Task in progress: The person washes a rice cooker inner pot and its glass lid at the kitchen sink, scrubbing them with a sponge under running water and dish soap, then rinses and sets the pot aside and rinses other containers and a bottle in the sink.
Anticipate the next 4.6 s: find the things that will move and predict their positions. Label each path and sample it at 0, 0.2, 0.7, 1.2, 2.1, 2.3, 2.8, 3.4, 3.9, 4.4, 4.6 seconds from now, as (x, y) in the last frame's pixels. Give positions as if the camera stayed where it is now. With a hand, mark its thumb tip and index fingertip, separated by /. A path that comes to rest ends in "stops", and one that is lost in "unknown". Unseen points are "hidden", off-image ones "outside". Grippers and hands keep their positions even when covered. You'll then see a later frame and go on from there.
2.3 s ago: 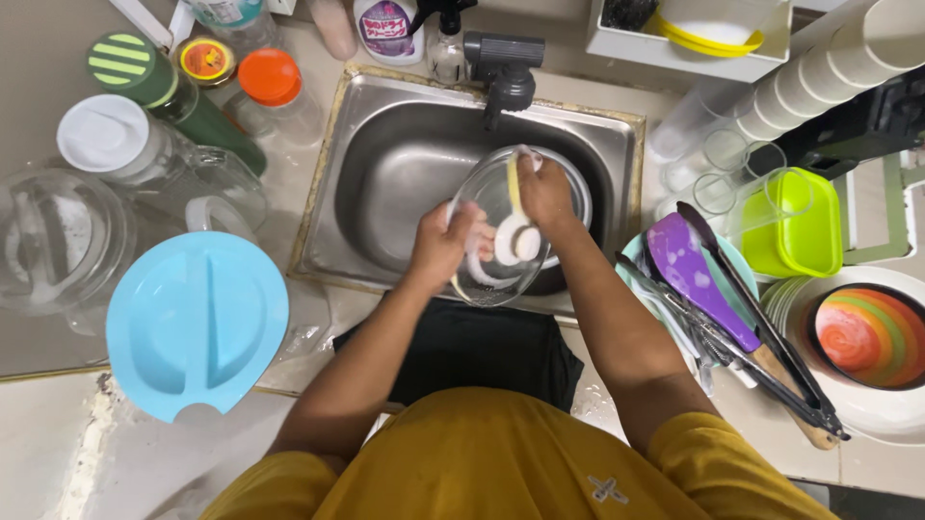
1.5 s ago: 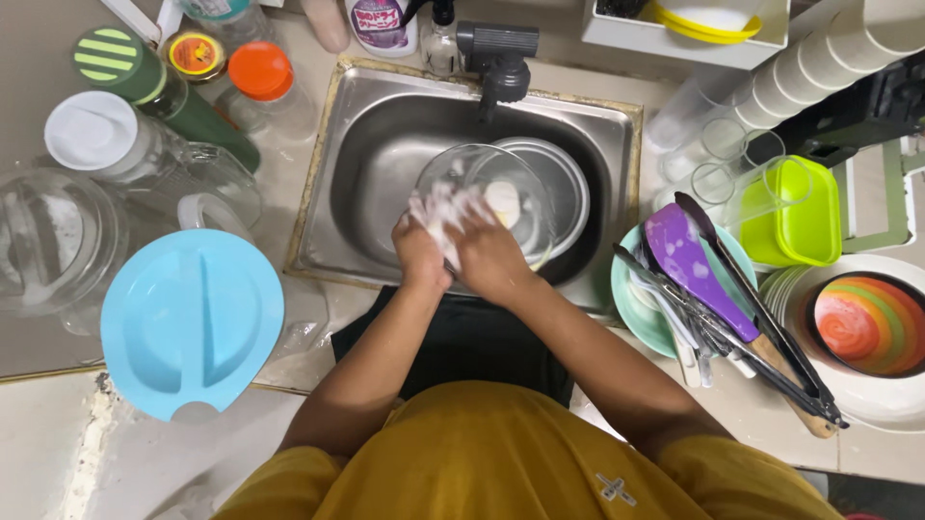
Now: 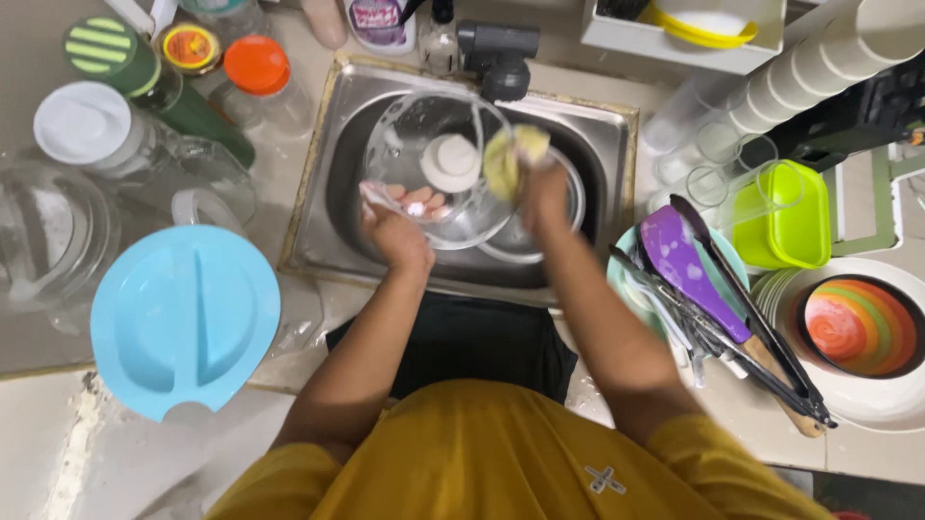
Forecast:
glass lid with white knob: (441, 170) (434, 171) (479, 228) (449, 196) (469, 216) (476, 229) (474, 210) (487, 229) (487, 228) (497, 219) (500, 225)
round yellow sponge: (515, 159) (487, 218) (464, 176) (480, 226) (487, 206) (497, 209) (477, 199) (506, 176) (500, 174) (535, 181) (496, 170)
left hand: (370, 186)/(396, 191) (360, 191)/(392, 199) (425, 190)/(447, 198) (382, 184)/(407, 200) (415, 180)/(438, 201) (419, 185)/(440, 206) (409, 190)/(429, 196) (414, 190)/(436, 212) (435, 192)/(452, 208) (447, 190)/(461, 199) (453, 183)/(473, 200)
right hand: (516, 162)/(520, 160) (501, 203)/(511, 199) (458, 225)/(455, 178) (483, 263)/(466, 226) (505, 204)/(497, 177) (508, 205)/(501, 180) (448, 237)/(437, 192) (519, 207)/(502, 177) (497, 196)/(491, 156) (536, 150)/(529, 159) (514, 167)/(512, 142)

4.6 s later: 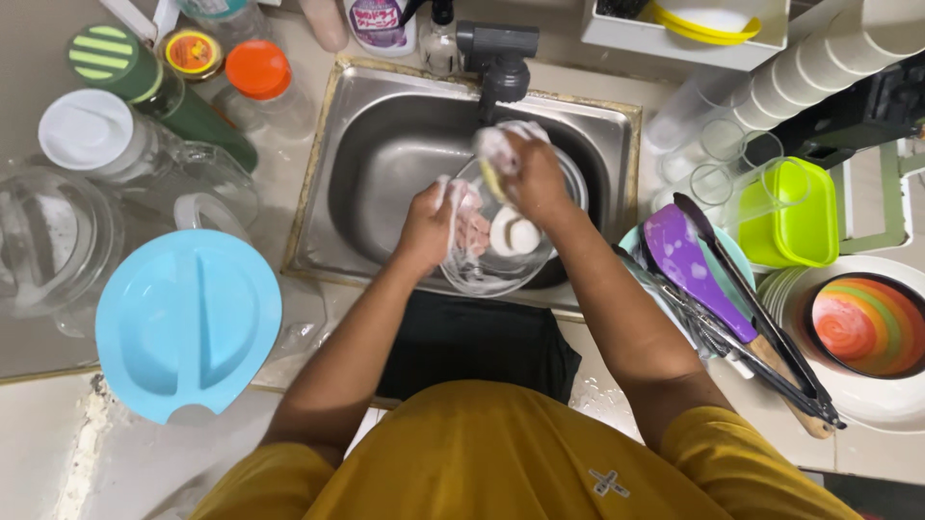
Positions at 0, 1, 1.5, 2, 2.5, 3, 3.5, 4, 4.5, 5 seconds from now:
glass lid with white knob: (500, 224) (477, 197) (480, 217) (507, 238) (474, 210) (500, 197) (669, 198) (918, 319) (895, 319) (879, 320)
round yellow sponge: (496, 169) (542, 182) (518, 187) (458, 207) (493, 218) (533, 153) (742, 188) outside outside (652, 193)
left hand: (453, 183)/(473, 199) (420, 201)/(435, 186) (427, 207)/(446, 195) (468, 234)/(478, 214) (423, 202)/(438, 182) (438, 195)/(453, 173) (575, 163)/(604, 144) (820, 270)/(836, 263) (796, 271)/(790, 266) (511, 220)/(512, 208)
right hand: (514, 165)/(511, 141) (537, 172)/(531, 165) (484, 213)/(494, 184) (463, 205)/(472, 182) (490, 229)/(502, 197) (500, 207)/(524, 167) (719, 185)/(765, 169) outside outside (664, 178)/(694, 161)

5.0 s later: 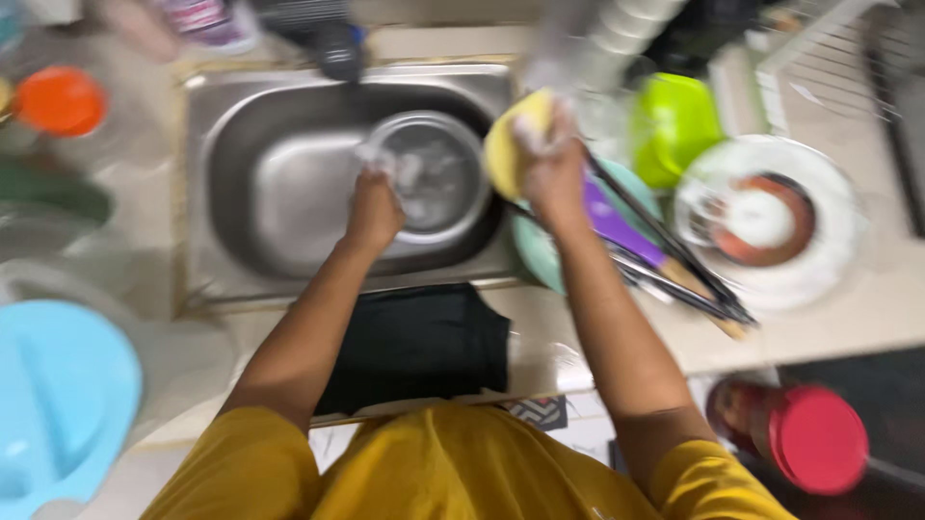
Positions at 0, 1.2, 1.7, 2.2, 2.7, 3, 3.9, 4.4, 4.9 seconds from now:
round yellow sponge: (519, 143) (454, 193) (387, 173) (403, 152) (401, 158) (440, 155) (364, 164) (389, 152) (396, 117)
metal rice cooker inner pot: (423, 176) (405, 219) (397, 206) (400, 201) (387, 204) (382, 204) (383, 214) (385, 208) (402, 208)
left hand: (402, 202)/(401, 190) (392, 209)/(377, 213) (356, 194)/(367, 212) (350, 200)/(352, 206) (340, 205)/(335, 218) (301, 215)/(308, 224) (343, 183)/(342, 196) (346, 176)/(351, 198) (341, 182)/(344, 190)
right hand: (523, 125)/(550, 101) (464, 168)/(460, 152) (378, 184)/(382, 153) (399, 175)/(402, 159) (389, 170)/(403, 161) (433, 141)/(422, 138) (370, 183)/(377, 155) (390, 180)/(403, 173) (408, 132)/(396, 125)

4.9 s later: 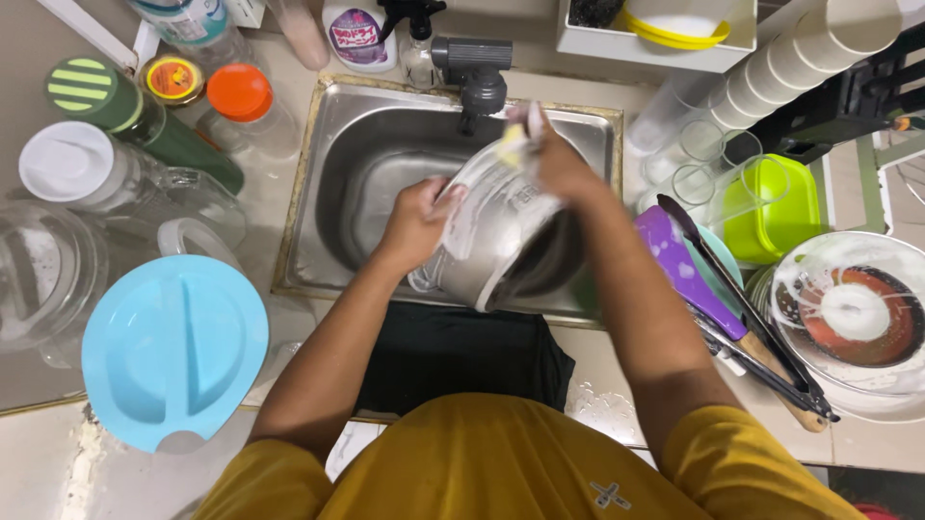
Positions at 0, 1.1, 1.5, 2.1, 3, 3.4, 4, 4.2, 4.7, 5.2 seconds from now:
round yellow sponge: (515, 142) (522, 178) (558, 168) (510, 238) (474, 255) (449, 258) (476, 255) (444, 246) (451, 244) (450, 256)
metal rice cooker inner pot: (502, 224) (499, 227) (509, 221) (488, 194) (472, 212) (474, 196) (483, 200) (486, 196) (477, 195) (487, 198)
left hand: (462, 189)/(459, 197) (484, 184)/(458, 197) (470, 191)/(450, 204) (427, 201)/(434, 198) (420, 230)/(414, 190) (421, 215)/(419, 188) (428, 212)/(424, 177) (433, 213)/(427, 175) (430, 210)/(416, 170) (433, 205)/(426, 165)
right hand: (523, 157)/(512, 148) (514, 216)/(516, 203) (566, 168)/(551, 176) (507, 238)/(496, 223) (462, 299)/(472, 273) (460, 298)/(450, 248) (474, 308)/(468, 252) (437, 290)/(437, 224) (461, 281)/(449, 240) (447, 300)/(443, 240)

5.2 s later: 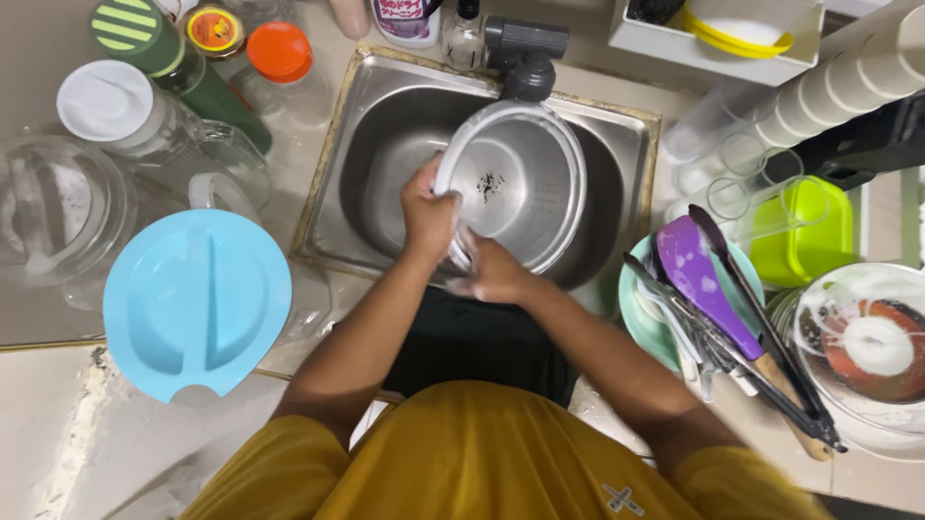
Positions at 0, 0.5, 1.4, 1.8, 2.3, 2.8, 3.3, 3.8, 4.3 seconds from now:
round yellow sponge: (467, 246) (473, 234) (468, 231) (470, 228) (472, 224) (490, 235) (467, 221) (493, 211) (487, 230)
metal rice cooker inner pot: (510, 189) (504, 178) (499, 185) (496, 184) (494, 170) (504, 189) (495, 189) stops
left hand: (455, 192)/(451, 150) (458, 189)/(453, 131) (456, 187)/(447, 133) (455, 194)/(437, 143) (449, 184)/(430, 132) (442, 199)/(432, 149) (436, 211)/(423, 165) (433, 216)/(420, 171) (428, 212)/(417, 167)
right hand: (460, 289)/(461, 228) (480, 268)/(472, 232) (464, 258)/(464, 229) (467, 264)/(463, 227) (471, 258)/(465, 229) (501, 250)/(493, 240) (479, 225)/(474, 216) (494, 226)/(481, 212) (479, 245)/(468, 224)

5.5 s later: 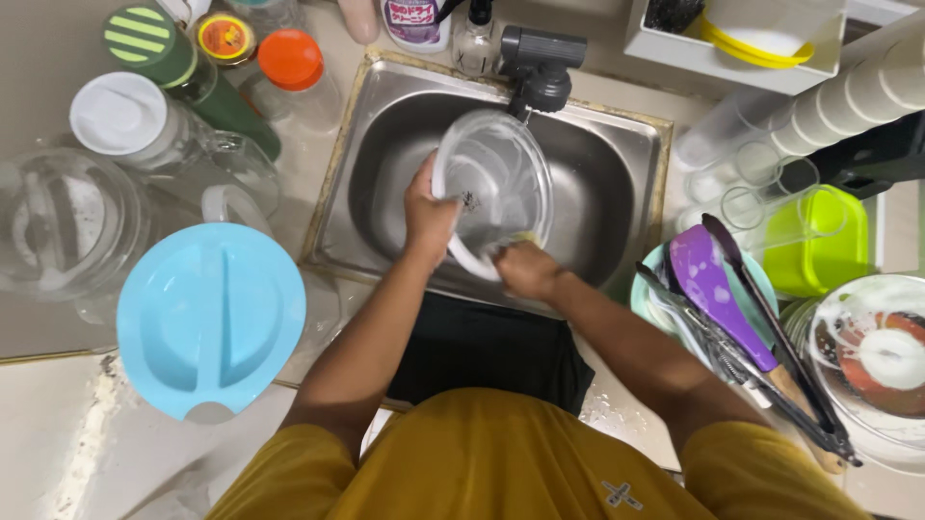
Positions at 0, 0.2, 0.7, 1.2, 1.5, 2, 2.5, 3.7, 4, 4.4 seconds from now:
round yellow sponge: (517, 246) (464, 248) (470, 244) (493, 229) (474, 238) (484, 254) (472, 240) (499, 161) (486, 253) (505, 202)
metal rice cooker inner pot: (493, 195) (490, 198) (491, 187) (486, 187) (491, 182) (492, 191) (483, 181) (520, 194) (506, 203) (473, 205)
left hand: (457, 203)/(444, 150) (452, 203)/(446, 152) (448, 192)/(445, 140) (443, 184)/(439, 133) (450, 197)/(434, 145) (450, 194)/(447, 145) (436, 193)/(423, 148) (465, 215)/(456, 166) (433, 212)/(432, 168) (424, 187)/(393, 163)
right hand: (503, 284)/(498, 263) (466, 278)/(467, 261) (477, 275)/(473, 260) (497, 276)/(489, 255) (481, 264)/(467, 237) (483, 284)/(482, 270) (468, 256)/(470, 249) (492, 211)/(497, 183) (499, 286)/(484, 261) (509, 245)/(492, 195)

